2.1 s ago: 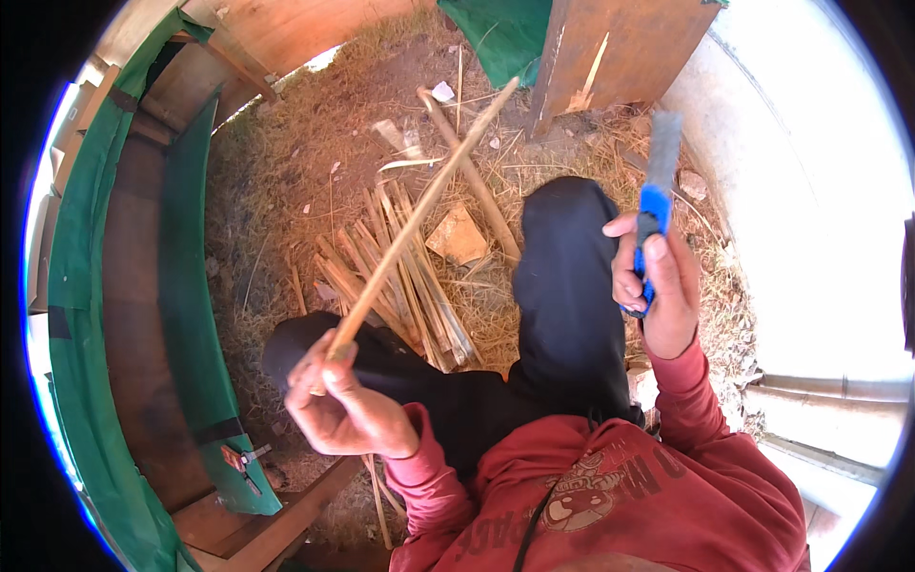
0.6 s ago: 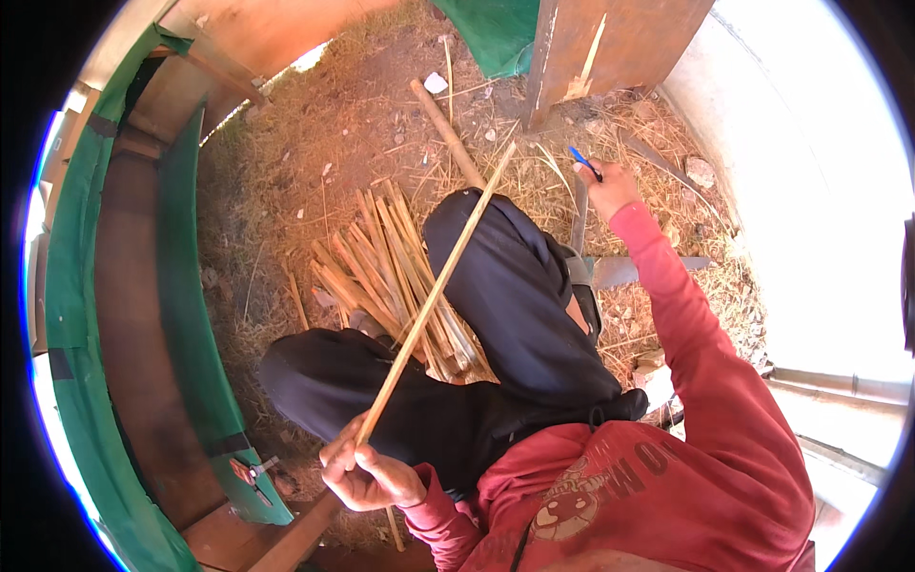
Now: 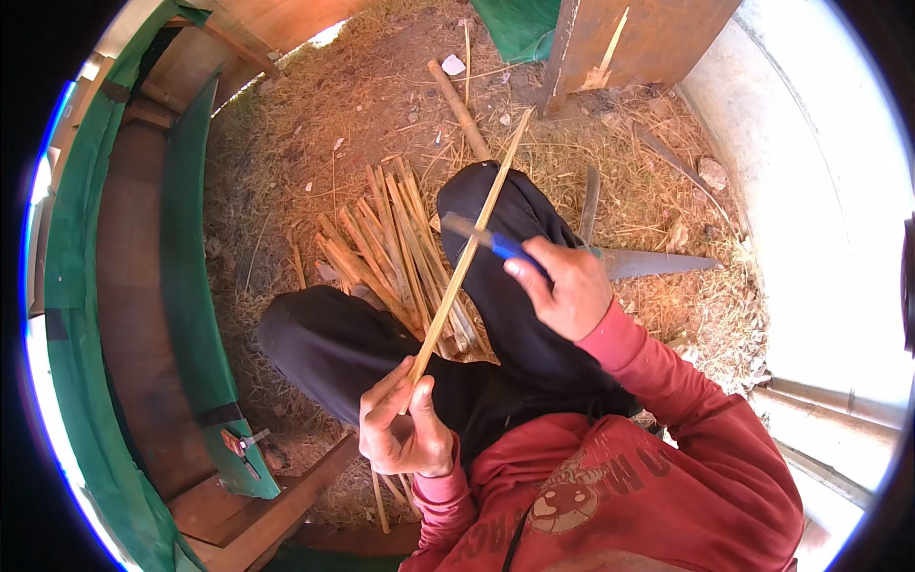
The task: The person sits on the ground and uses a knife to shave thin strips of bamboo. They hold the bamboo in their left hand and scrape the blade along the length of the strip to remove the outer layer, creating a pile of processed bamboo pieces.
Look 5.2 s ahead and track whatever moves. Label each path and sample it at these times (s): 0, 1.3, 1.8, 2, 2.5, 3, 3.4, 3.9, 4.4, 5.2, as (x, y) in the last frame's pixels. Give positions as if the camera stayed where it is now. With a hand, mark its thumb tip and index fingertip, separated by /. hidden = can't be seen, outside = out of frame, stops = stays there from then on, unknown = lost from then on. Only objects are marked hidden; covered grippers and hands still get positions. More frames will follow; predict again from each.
long thin bamboo strip: (472, 246) (470, 244) (477, 245) (494, 244) (496, 247) (503, 234) (513, 231) (504, 219) stops
blue-handled utility knife: (497, 243) (570, 161) (596, 138) (530, 243) (505, 261) (511, 270) (521, 294) (511, 315) (510, 284) (540, 182)
left hand: (420, 376)/(404, 381) (378, 415)/(364, 417) (394, 388)/(371, 386) (419, 368)/(394, 342) (433, 357)/(429, 353) (449, 346)/(442, 340) (429, 354)/(429, 349) (459, 353)/(474, 359) (443, 353)/(470, 352) (435, 359)/(466, 360)
right hand: (514, 270)/(529, 259) (568, 179)/(581, 183) (600, 152)/(610, 159) (543, 272)/(554, 254) (521, 284)/(541, 274) (528, 287)/(544, 277) (534, 315)/(553, 302) (525, 333)/(544, 314) (526, 302)/(545, 286) (547, 197)/(557, 181)

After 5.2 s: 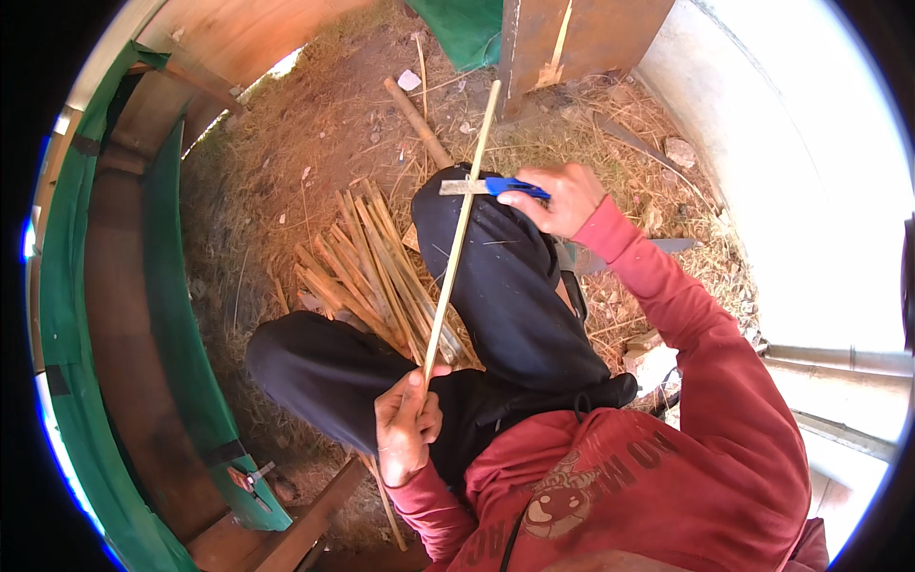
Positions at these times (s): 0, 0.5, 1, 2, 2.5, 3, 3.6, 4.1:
long thin bamboo strip: (462, 229) (485, 246) (479, 233) (470, 241) (471, 229) (467, 233) (465, 238) (468, 248)
blue-handled utility knife: (496, 186) (579, 85) (487, 303) (497, 253) (488, 297) (502, 211) (493, 212) (537, 144)
left hand: (413, 373)/(445, 371) (415, 391)/(442, 391) (451, 372)/(458, 364) (427, 384)/(457, 379) (436, 372)/(458, 374) (436, 376)/(453, 380) (427, 381)/(447, 387) (439, 388)/(437, 375)
right hand: (504, 200)/(514, 183) (580, 90)/(599, 105) (502, 316)/(524, 295) (511, 270)/(527, 256) (502, 309)/(523, 288) (509, 227)/(532, 219) (508, 221)/(518, 204) (540, 159)/(551, 163)

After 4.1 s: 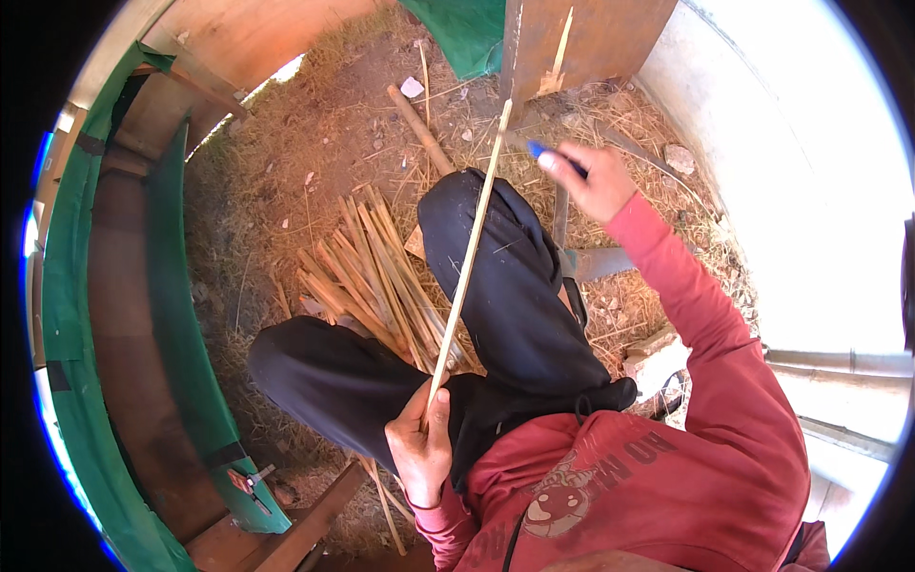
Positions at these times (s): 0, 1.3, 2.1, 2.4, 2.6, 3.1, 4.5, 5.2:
blue-handled utility knife: (539, 150) (503, 290) (483, 271) (502, 235) (482, 309) (500, 261) (525, 169) (549, 128)
left hand: (441, 392)/(439, 378) (453, 392)/(431, 371) (449, 373)/(438, 356) (443, 387)/(430, 368) (449, 385)/(433, 361) (445, 389)/(431, 370) (430, 401)/(418, 382) (433, 400)/(420, 381)
right hand: (542, 165)/(552, 169) (518, 307)/(535, 294) (497, 284)/(514, 266) (515, 254)/(535, 246) (503, 322)/(522, 301) (513, 280)/(533, 267) (528, 193)/(541, 187) (548, 143)/(564, 156)

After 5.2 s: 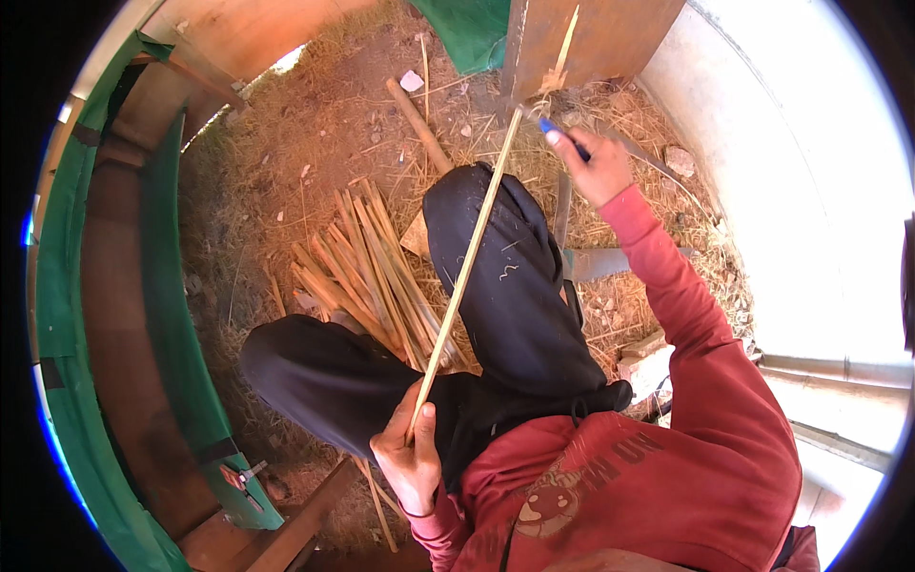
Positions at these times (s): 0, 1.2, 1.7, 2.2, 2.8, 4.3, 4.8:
long thin bamboo strip: (467, 265) (473, 249) (472, 243) (480, 241) (483, 253) (461, 256) (452, 252)
blue-handled utility knife: (549, 129) (502, 232) (524, 151) (556, 97) (496, 294) (636, 105) (481, 299)
left hand: (428, 403)/(414, 383) (439, 384)/(443, 385) (428, 391)/(444, 394) (418, 393)/(433, 396) (452, 388)/(458, 387) (416, 407)/(440, 412) (413, 393)/(443, 397)
right hand: (548, 144)/(564, 157) (519, 242)/(540, 237) (528, 161)/(537, 152) (556, 109)/(569, 125) (506, 313)/(526, 299) (634, 135)/(642, 140) (502, 317)/(525, 295)

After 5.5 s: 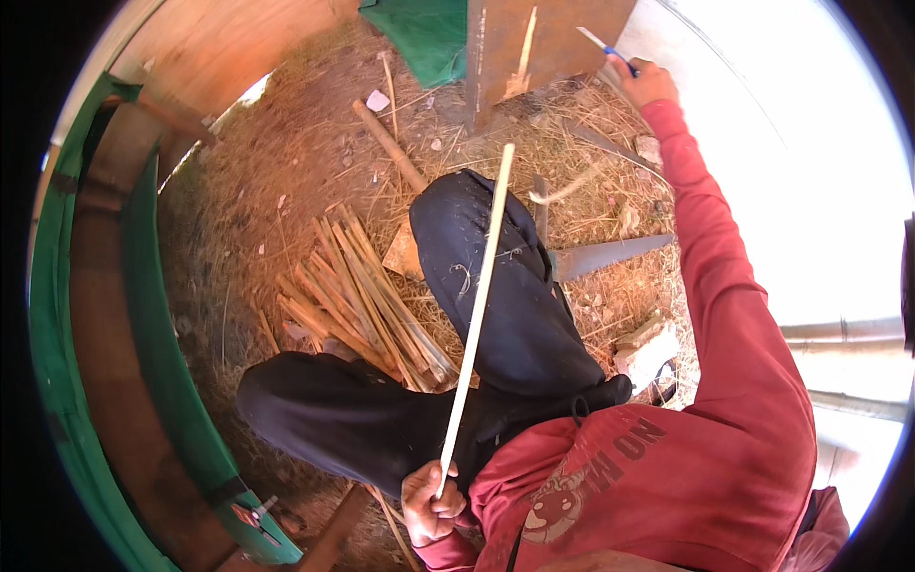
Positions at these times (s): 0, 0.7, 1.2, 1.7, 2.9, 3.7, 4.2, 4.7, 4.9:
long thin bamboo strip: (478, 312) (443, 267) (447, 265) (413, 290) (414, 285) (456, 265) (463, 275) (464, 269) (454, 291)
blue-handled utility knife: (609, 51) (472, 328) (460, 302) (520, 136) (494, 262) (477, 289) (488, 316) (487, 295) (598, 104)
left hand: (430, 464)/(452, 470) (423, 401)/(454, 404) (423, 392)/(451, 401) (401, 427)/(426, 433) (402, 418)/(428, 424) (428, 399)/(455, 409) (432, 416)/(460, 421) (442, 408)/(468, 415) (423, 439)/(446, 446)
right hand: (596, 63)/(614, 75) (493, 337)/(504, 316) (481, 306)/(491, 280) (524, 159)/(540, 154) (513, 272)/(521, 255) (495, 298)/(502, 273) (510, 321)/(519, 298) (505, 296)/(513, 267) (582, 135)/(591, 138)

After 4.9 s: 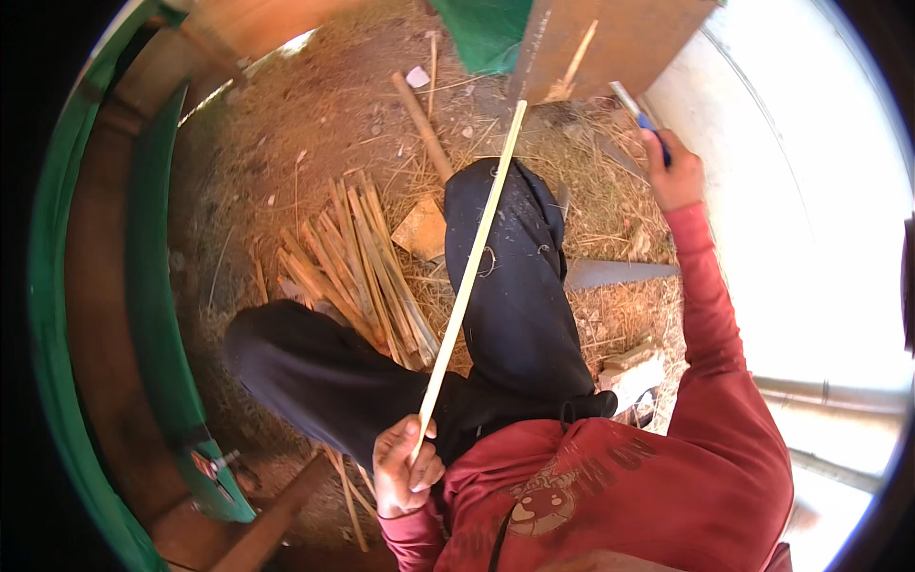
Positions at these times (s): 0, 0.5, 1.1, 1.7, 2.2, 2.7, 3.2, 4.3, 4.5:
long thin bamboo strip: (470, 273) (496, 262) (498, 257) (494, 261) (495, 257) (471, 250) (486, 260) stops
blue-handled utility knife: (645, 123) (496, 301) (512, 297) (526, 237) (539, 204) (525, 221) (518, 202) (546, 184) (559, 145)
left hand: (411, 416)/(432, 428) (432, 398)/(469, 402) (446, 403)/(468, 417) (443, 408)/(463, 426) (450, 402)/(460, 397) (435, 409)/(431, 395) (445, 407)/(443, 394) (436, 406)/(436, 397) (436, 406)/(434, 395)
right hand: (623, 148)/(630, 154) (513, 317)/(527, 300) (533, 291)/(554, 279) (543, 245)/(559, 235) (548, 219)/(561, 209) (538, 240)/(554, 228) (532, 214)/(543, 199) (556, 201)/(564, 202) (568, 154)/(579, 159)

